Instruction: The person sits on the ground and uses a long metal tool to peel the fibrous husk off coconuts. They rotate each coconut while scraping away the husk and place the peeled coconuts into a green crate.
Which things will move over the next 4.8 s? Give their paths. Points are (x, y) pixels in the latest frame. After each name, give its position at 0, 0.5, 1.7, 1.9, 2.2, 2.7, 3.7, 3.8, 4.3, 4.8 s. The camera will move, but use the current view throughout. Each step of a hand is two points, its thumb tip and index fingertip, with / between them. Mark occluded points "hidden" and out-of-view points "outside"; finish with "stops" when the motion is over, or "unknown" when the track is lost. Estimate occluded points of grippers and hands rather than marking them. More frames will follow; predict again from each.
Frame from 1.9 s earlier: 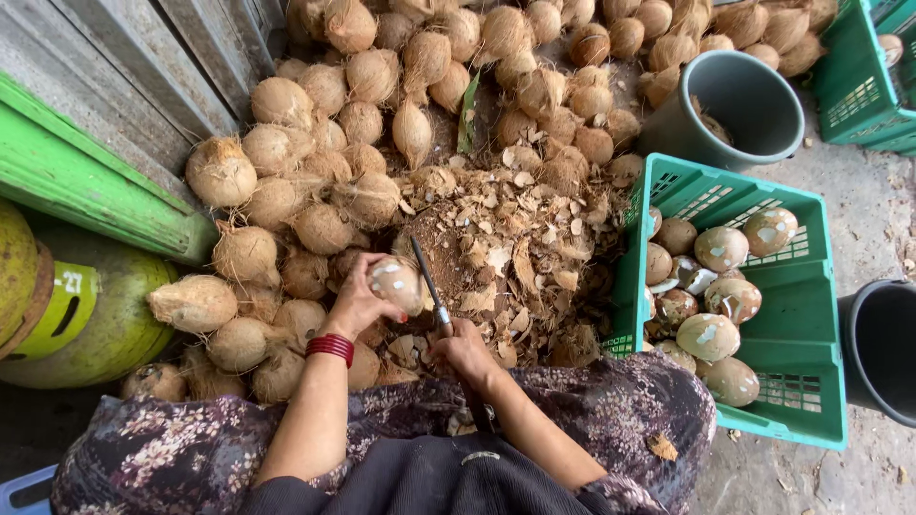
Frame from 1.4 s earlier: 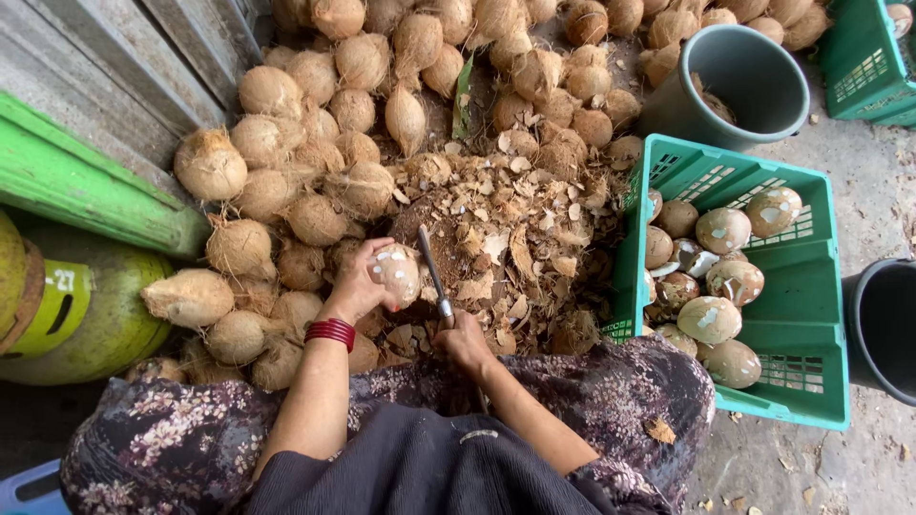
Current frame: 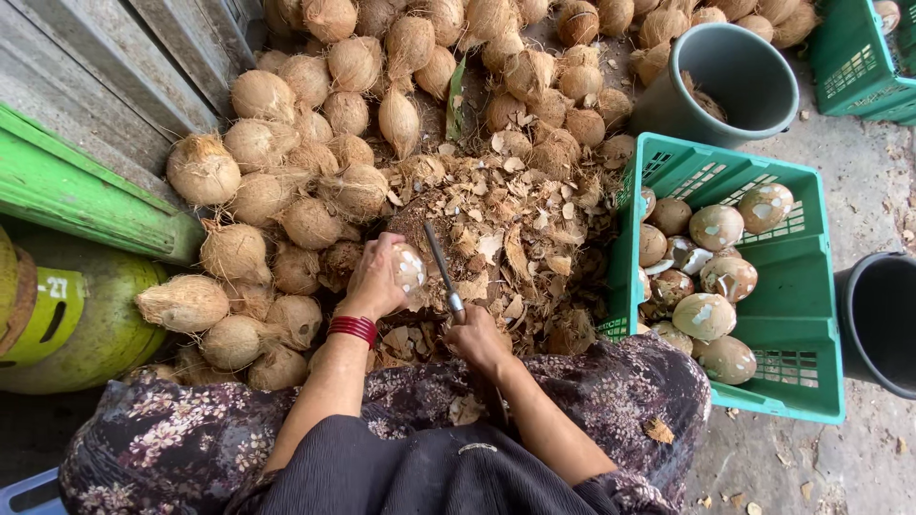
long metal machete: (454, 299) (446, 305) (441, 314) (435, 304) (438, 319) (450, 311) (457, 308) (453, 309) (444, 319) (449, 309)
left hand: (417, 293)/(399, 240) (414, 295)/(383, 238) (418, 302)/(391, 247) (417, 300)/(389, 245) (415, 295)/(386, 250) (419, 296)/(375, 246) (411, 316)/(391, 257) (410, 315)/(389, 255) (410, 308)/(385, 249) (418, 306)/(377, 246)
right hand: (447, 335)/(452, 332) (433, 339)/(439, 335) (426, 347)/(431, 338) (430, 342)/(435, 335) (433, 347)/(435, 341) (439, 342)/(445, 338) (448, 349)/(456, 340) (440, 349)/(448, 341) (435, 350)/(439, 349) (443, 344)/(448, 338)

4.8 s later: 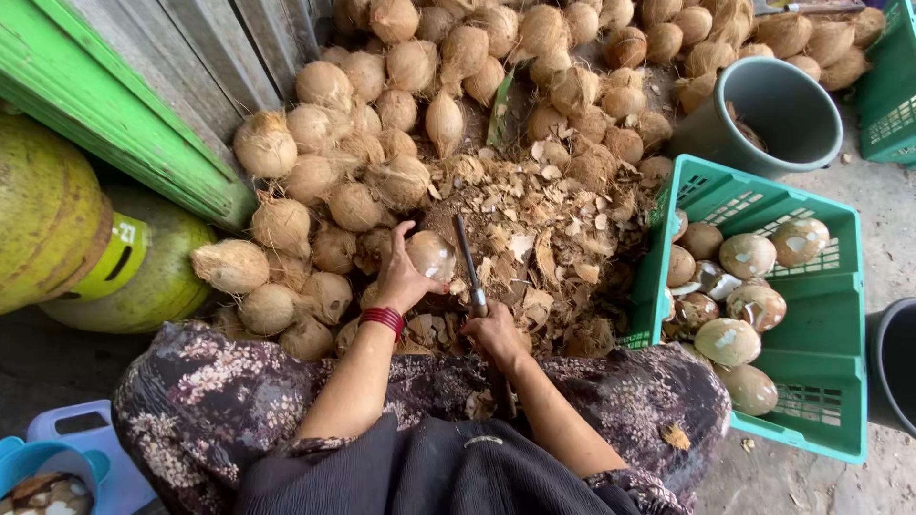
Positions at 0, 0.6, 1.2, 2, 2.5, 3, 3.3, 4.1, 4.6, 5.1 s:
shelled coconut with white patches: (428, 257) (435, 262) (441, 262) (431, 253) (448, 252) (440, 250) (434, 251) (456, 252) (450, 240) (436, 251)
left hand: (449, 291)/(416, 230) (442, 282)/(438, 239) (446, 294)/(437, 232) (447, 284)/(428, 223) (467, 263)/(440, 227) (449, 269)/(434, 225) (451, 274)/(423, 223) (468, 277)/(446, 220) (464, 269)/(436, 209) (447, 279)/(433, 225)
right hand: (469, 331)/(474, 325) (465, 327)/(461, 325) (479, 331)/(476, 327) (470, 333)/(475, 330) (467, 320)/(473, 313) (468, 330)/(474, 327) (473, 314)/(474, 307) (469, 317)/(478, 311) (470, 309)/(479, 306) (473, 313)/(470, 304)

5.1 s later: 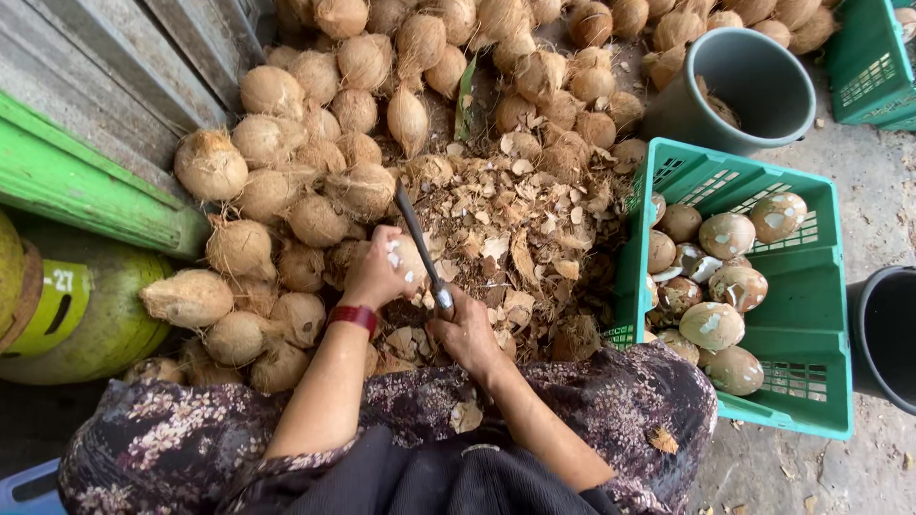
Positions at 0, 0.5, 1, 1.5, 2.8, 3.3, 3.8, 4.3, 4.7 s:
shelled coconut with white patches: (401, 263) (383, 279) (394, 274) (400, 283) (399, 274) (394, 269) (392, 268) (398, 270) (387, 268)
long metal machete: (442, 295) (457, 305) (447, 313) (448, 315) (442, 313) (446, 307) (446, 306) (441, 307) (450, 309)
left hand: (414, 291)/(395, 235) (401, 274)/(355, 261) (423, 303)/(382, 246) (420, 314)/(382, 260) (418, 305)/(390, 247) (415, 297)/(390, 243) (412, 294)/(386, 242) (416, 295)/(390, 239) (405, 299)/(388, 239)
right hand: (444, 326)/(440, 317) (443, 335)/(447, 330) (442, 346)/(443, 338) (443, 347)/(444, 344) (439, 343)/(437, 340) (434, 338)/(440, 335) stops

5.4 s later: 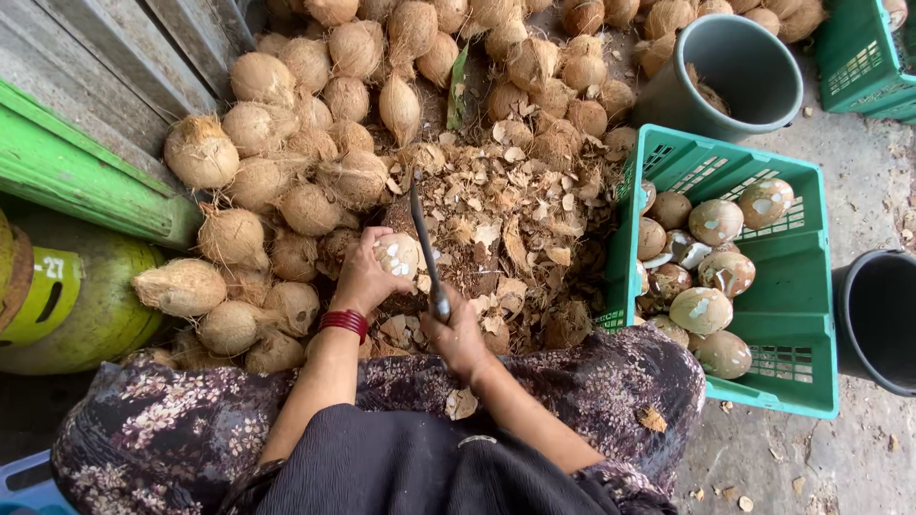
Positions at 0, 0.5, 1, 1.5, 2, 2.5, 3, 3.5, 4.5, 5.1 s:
shelled coconut with white patches: (395, 257) (391, 262) (400, 275) (391, 266) (398, 263) (382, 267) (387, 265) (393, 261) (382, 262) (390, 264)
left hand: (409, 290)/(387, 235) (408, 291)/(384, 240) (405, 308)/(402, 242) (412, 289)/(390, 239) (394, 279)/(390, 237) (410, 294)/(373, 248) (397, 297)/(375, 235) (412, 289)/(384, 234) (405, 289)/(382, 237) (405, 292)/(382, 238)

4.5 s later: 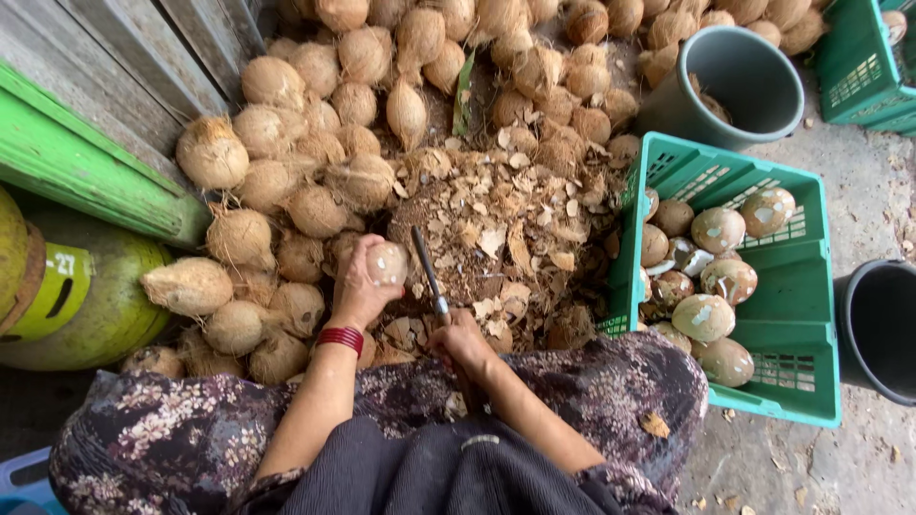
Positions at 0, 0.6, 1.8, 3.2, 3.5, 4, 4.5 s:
right hand: (433, 340)/(437, 334) (428, 335)/(433, 328) (422, 330)/(424, 326) (442, 342)/(436, 339) (456, 331)/(450, 316) (449, 330)/(452, 318) (431, 327)/(436, 321)

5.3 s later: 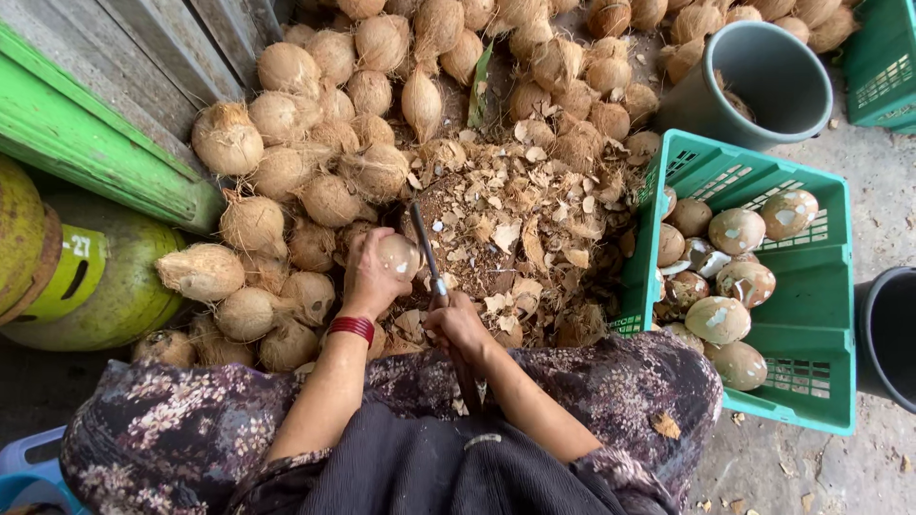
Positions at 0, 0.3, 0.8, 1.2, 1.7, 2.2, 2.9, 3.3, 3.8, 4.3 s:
shelled coconut with white patches: (395, 259) (392, 258) (439, 230) (693, 235) (710, 261) stops
long metal machete: (439, 288) (442, 292) (466, 289) (458, 285) (465, 278) (482, 279) (478, 283) (466, 285) (475, 303) (452, 294)
brown fibrous coconut: (252, 225) (252, 225) (252, 225) (252, 225) (252, 225) (252, 225) (253, 212) (317, 205) (408, 255) (405, 239)
left hand: (412, 290)/(391, 234) (412, 288)/(379, 235) (447, 242)/(461, 217) (660, 295)/(657, 243) (309, 284)/(292, 271) (337, 232)/(306, 192) (282, 235)/(250, 189) (326, 201)/(280, 196) (430, 250)/(383, 228) (422, 223)/(388, 213)
right hand: (433, 322)/(436, 313) (435, 324)/(439, 317) (451, 315)/(454, 313) (465, 315)/(465, 310) (449, 312)/(455, 308) (481, 305)/(481, 293) (484, 305)/(483, 298) (460, 318)/(465, 310) (459, 328)/(465, 326) (438, 316)/(443, 316)

